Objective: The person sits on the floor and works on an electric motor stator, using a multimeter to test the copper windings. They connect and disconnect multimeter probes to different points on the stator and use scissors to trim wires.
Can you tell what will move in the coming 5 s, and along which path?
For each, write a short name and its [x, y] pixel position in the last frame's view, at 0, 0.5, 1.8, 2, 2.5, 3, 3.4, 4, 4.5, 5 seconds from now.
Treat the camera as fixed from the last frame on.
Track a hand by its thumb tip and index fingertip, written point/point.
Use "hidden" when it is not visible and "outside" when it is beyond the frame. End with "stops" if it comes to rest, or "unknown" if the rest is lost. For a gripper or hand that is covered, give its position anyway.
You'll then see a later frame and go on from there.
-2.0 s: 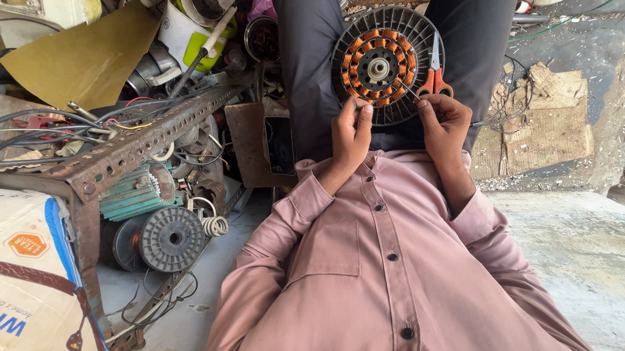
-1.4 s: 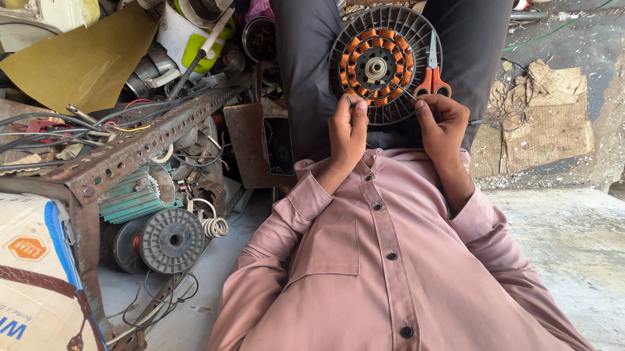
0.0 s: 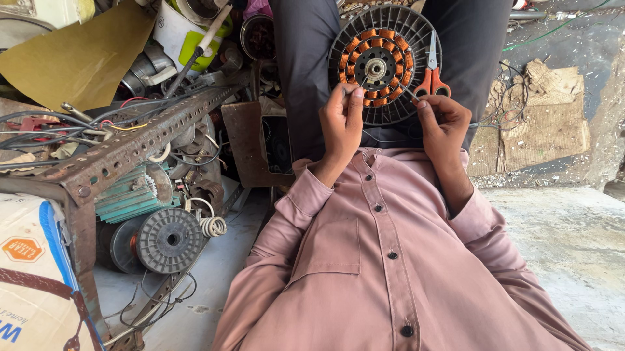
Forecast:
test probe with black lead: [349, 90] [351, 101] [359, 104] [359, 103] [357, 104] [353, 107] [352, 106] [353, 109] [352, 110] [353, 102]
test probe with black lead: [416, 98] [420, 100] [419, 106] [419, 108] [418, 110] [415, 113] stops
left hand: [359, 88]/[361, 97] [357, 101]/[360, 110] [370, 101]/[370, 106] [371, 101]/[372, 106] [368, 102]/[368, 107] [362, 105]/[364, 110] [357, 105]/[360, 112] [361, 107]/[363, 114] [362, 107]/[363, 114] [361, 99]/[363, 104]
right hand: [423, 102]/[420, 101] [427, 105]/[422, 105] [424, 111]/[421, 108] [424, 112]/[421, 110] [424, 112]/[421, 111] [421, 115]/[418, 116] stops

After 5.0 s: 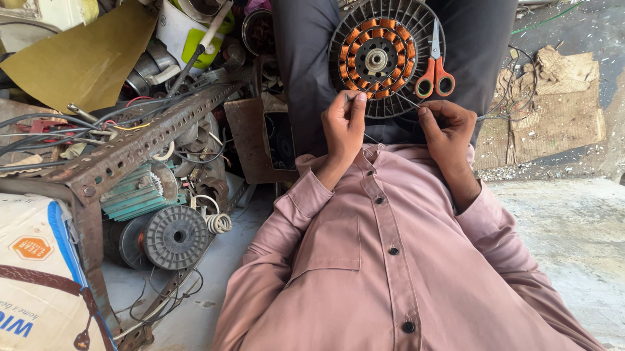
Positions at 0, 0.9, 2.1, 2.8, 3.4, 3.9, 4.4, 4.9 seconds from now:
test probe with black lead: [353, 96] [356, 77] [357, 81] [355, 82] [357, 97] stops
test probe with black lead: [417, 106] [418, 106] [426, 103] stops
left hand: [362, 93]/[364, 97] [359, 77]/[364, 82] [360, 83]/[365, 87] [357, 84]/[362, 87] [366, 95]/[368, 101] stops

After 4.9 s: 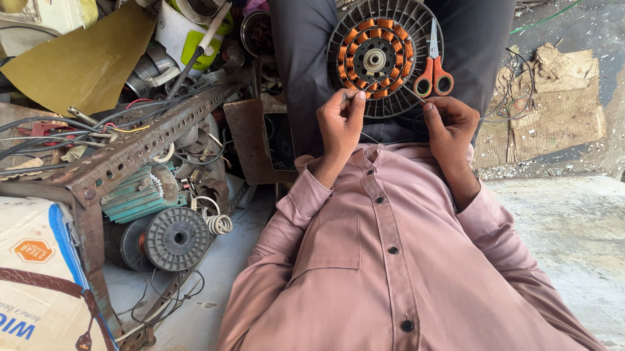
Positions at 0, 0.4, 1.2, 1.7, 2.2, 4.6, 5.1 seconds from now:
test probe with black lead: [353, 96] [354, 95] [353, 97] [356, 112] [358, 111] hidden hidden
test probe with black lead: [423, 100] [419, 104] [421, 102] [414, 95] [409, 97] hidden hidden
left hand: [361, 92]/[363, 97] [361, 93]/[364, 98] [359, 94]/[363, 99] [358, 111]/[358, 117] [359, 110]/[360, 117] [504, 96]/[503, 99] [515, 142]/[526, 140]

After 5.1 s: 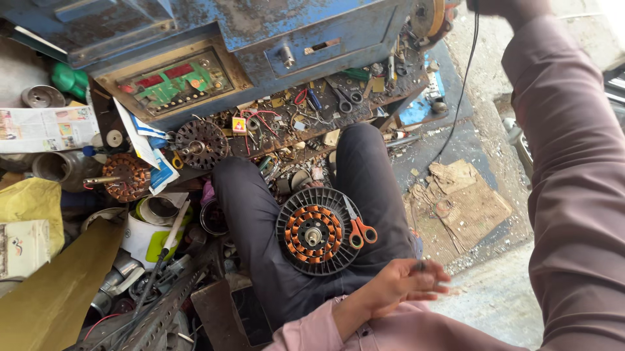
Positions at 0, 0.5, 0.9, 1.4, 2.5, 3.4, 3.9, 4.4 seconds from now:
blue metal cabinet door: [327, 45] [327, 45] [327, 45] [327, 52] [418, 82] [366, 56] stops
left hand: [428, 278]/[437, 270] [301, 290]/[304, 280] [228, 251]/[235, 243] [227, 252]/[233, 253] [328, 208]/[315, 194] [316, 200]/[308, 196] [316, 201]/[308, 199] [318, 201]/[313, 188]

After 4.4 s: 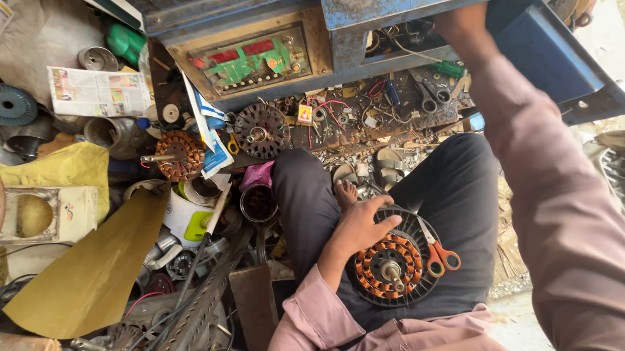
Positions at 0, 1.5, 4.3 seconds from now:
short green wire: hidden [394, 114] [367, 106]
left hand: [399, 218]/[391, 202] [348, 123]/[353, 121] [351, 121]/[360, 120]

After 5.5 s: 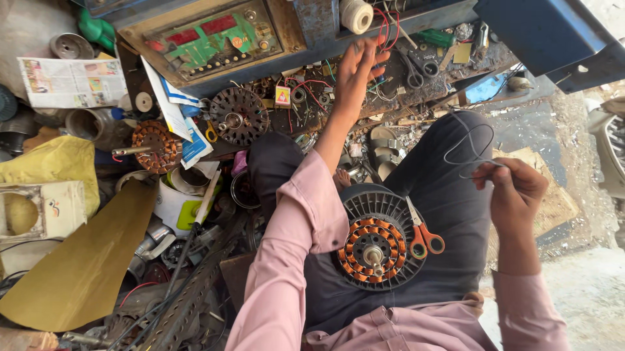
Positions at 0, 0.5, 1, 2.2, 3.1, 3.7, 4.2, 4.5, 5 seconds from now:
red wire: [388, 29] [387, 51] [403, 86] [491, 195] [396, 149] [398, 144] [403, 140] [404, 142] [407, 133]
left hand: [371, 49]/[377, 49] [397, 65]/[397, 67] [432, 119]/[429, 114] [475, 200]/[487, 190] [397, 154]/[392, 140] [380, 150]/[381, 144] [360, 134]/[363, 132] [390, 151]/[387, 140] [376, 135]/[378, 133]
right hand: [497, 168]/[485, 167] [497, 133]/[506, 120] [428, 123]/[426, 105] [523, 194]/[502, 189] [409, 138]/[405, 144] [398, 142]/[396, 138] [409, 133]/[406, 133] [407, 131]/[402, 131] [404, 133]/[398, 134]

